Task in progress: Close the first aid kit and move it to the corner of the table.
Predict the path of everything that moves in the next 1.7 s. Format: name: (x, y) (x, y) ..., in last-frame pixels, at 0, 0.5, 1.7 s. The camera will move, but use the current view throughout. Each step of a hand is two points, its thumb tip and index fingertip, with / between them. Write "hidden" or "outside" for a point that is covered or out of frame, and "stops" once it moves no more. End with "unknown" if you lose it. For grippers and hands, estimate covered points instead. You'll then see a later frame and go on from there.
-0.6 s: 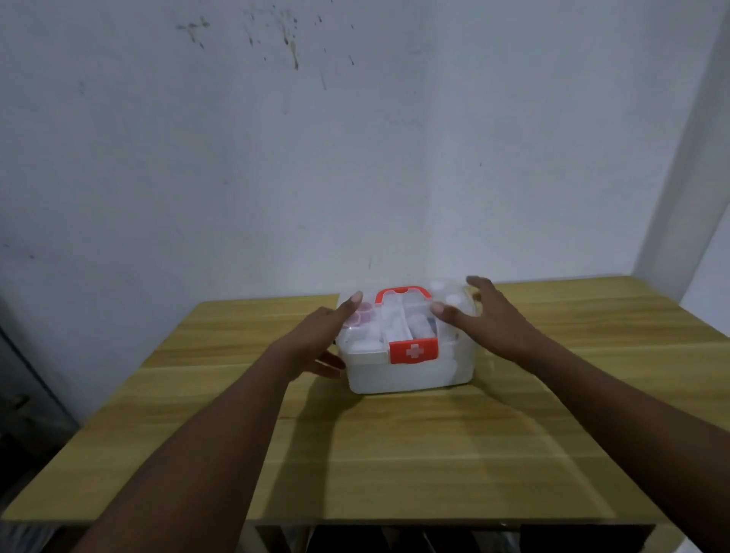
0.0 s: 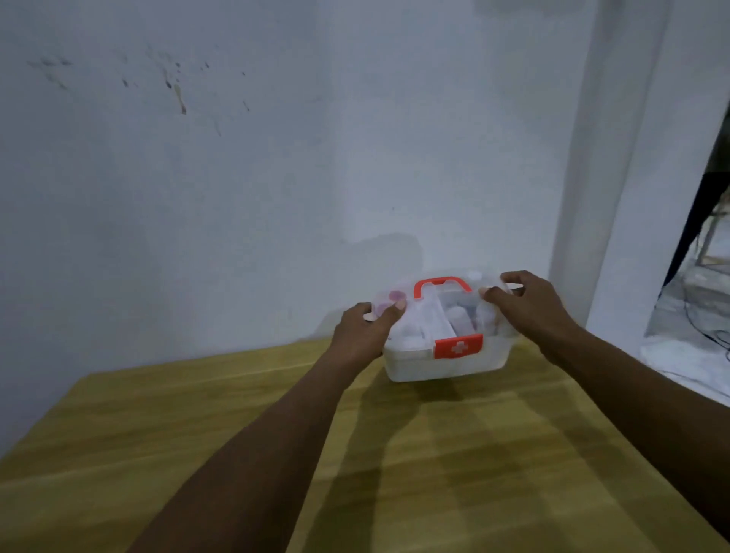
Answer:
translucent white first aid kit with red handle and latch: (445, 327) (464, 308) (448, 320)
left hand: (405, 294)/(383, 305) (432, 279)/(411, 296) (338, 272)/(323, 247)
right hand: (482, 285)/(499, 276) (492, 280)/(504, 274) (366, 257)/(357, 230)

